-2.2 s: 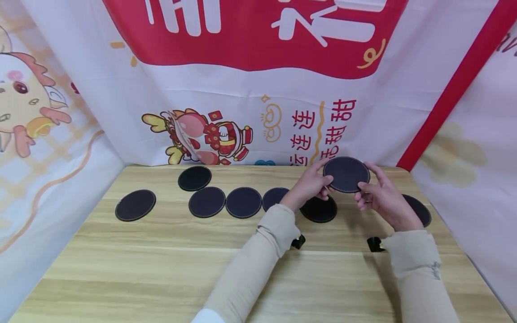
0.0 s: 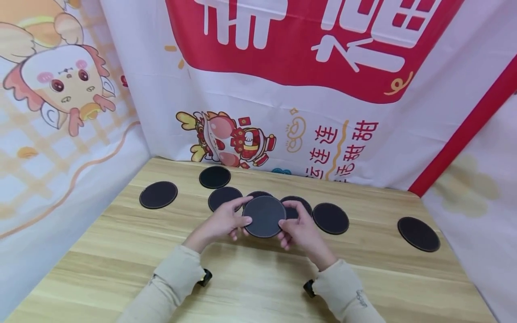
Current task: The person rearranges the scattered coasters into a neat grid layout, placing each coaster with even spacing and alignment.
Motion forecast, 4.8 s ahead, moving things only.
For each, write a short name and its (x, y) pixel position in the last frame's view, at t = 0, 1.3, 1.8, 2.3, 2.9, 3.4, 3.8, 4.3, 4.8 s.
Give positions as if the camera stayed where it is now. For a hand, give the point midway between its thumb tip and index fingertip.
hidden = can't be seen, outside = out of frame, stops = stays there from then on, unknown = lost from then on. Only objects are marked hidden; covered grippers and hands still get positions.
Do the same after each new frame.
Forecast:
round black coaster: (264, 216) (218, 237) stops
left hand: (249, 209) (203, 233) (199, 233) (198, 233) (202, 225) (265, 216) (337, 213) (385, 211) (401, 222)
right hand: (276, 213) (231, 236) (229, 239) (229, 239) (237, 234) (282, 225) (356, 224) (422, 229) (441, 241)

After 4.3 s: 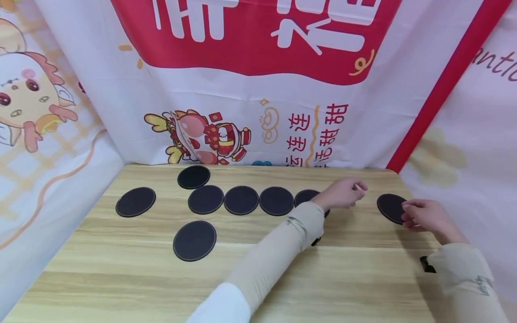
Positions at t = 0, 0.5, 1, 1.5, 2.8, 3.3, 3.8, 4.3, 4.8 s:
round black coaster: (396, 209) (396, 209) (397, 209) (397, 206) (373, 198) (361, 195) (346, 197) (328, 197) (310, 201)
left hand: (360, 193) (378, 203) (382, 199) (373, 198) (351, 192) (339, 189) (324, 187) (308, 188) (291, 192)
right hand: (398, 206) (417, 216) (411, 214) (405, 214) (385, 198) (372, 196) (358, 196) (342, 195) (323, 198)

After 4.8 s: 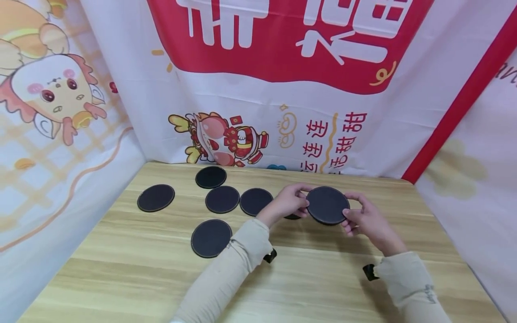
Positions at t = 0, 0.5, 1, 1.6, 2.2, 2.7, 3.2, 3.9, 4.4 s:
round black coaster: (327, 205) (310, 206) (289, 209) (265, 224) (258, 234) (256, 237) stops
left hand: (308, 195) (290, 197) (269, 202) (248, 216) (242, 228) (242, 231) (245, 227) (246, 220) (203, 182)
right hand: (340, 203) (320, 204) (298, 208) (274, 221) (265, 233) (268, 237) (268, 237) (265, 235) (255, 199)

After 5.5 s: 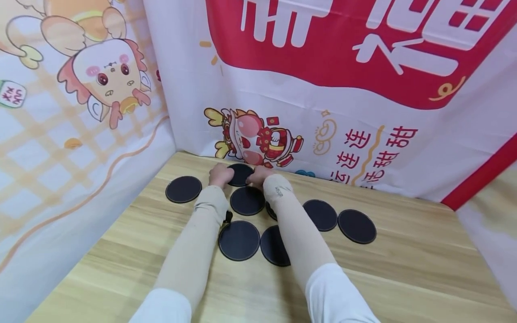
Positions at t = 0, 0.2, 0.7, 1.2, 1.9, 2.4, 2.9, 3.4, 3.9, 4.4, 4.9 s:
round dark green coaster: (240, 175) (240, 175) (242, 162) (248, 158) (260, 161) (269, 165) (279, 171) (292, 179) (305, 191) (320, 207) (327, 226)
left hand: (224, 171) (223, 171) (225, 159) (230, 153) (242, 153) (251, 158) (261, 163) (272, 171) (286, 182) (300, 196) (308, 216)
right hand: (247, 180) (246, 176) (251, 161) (258, 157) (268, 154) (279, 158) (288, 163) (300, 171) (315, 183) (328, 200) (337, 220)

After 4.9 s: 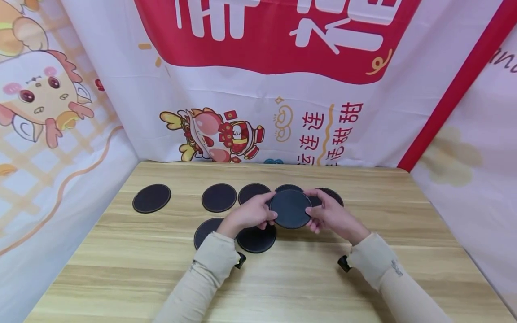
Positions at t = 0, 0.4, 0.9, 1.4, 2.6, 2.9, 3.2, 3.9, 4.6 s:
round dark green coaster: (290, 208) (295, 219) (293, 224) (297, 229) (297, 239) stops
round black coaster: (152, 198) (152, 198) (152, 198) (152, 198) (152, 198) (152, 198) (152, 198) (164, 199) (174, 200)
left hand: (273, 202) (277, 213) (276, 216) (283, 224) (284, 225) (286, 227) (280, 217) unknown
right hand: (301, 201) (304, 213) (302, 217) (305, 223) (307, 232) (308, 231) (309, 227) (270, 218) (200, 200)

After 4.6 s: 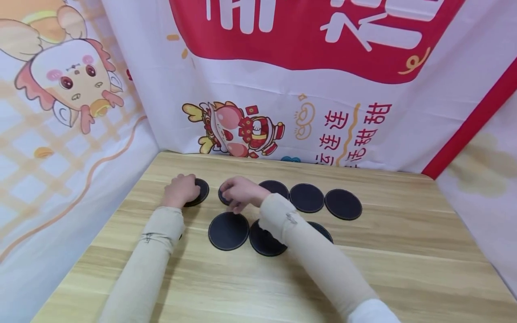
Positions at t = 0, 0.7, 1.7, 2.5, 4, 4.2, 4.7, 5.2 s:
round black coaster: (191, 192) (193, 192) (189, 192) (195, 182) (253, 177) (264, 182) (285, 190) (312, 202)
left hand: (194, 183) (189, 189) (182, 188) (177, 181) (235, 173) (245, 176) (266, 182) (291, 192)
right hand: (218, 194) (202, 188) (190, 186) (206, 173) (260, 165) (271, 170) (292, 179) (318, 191)

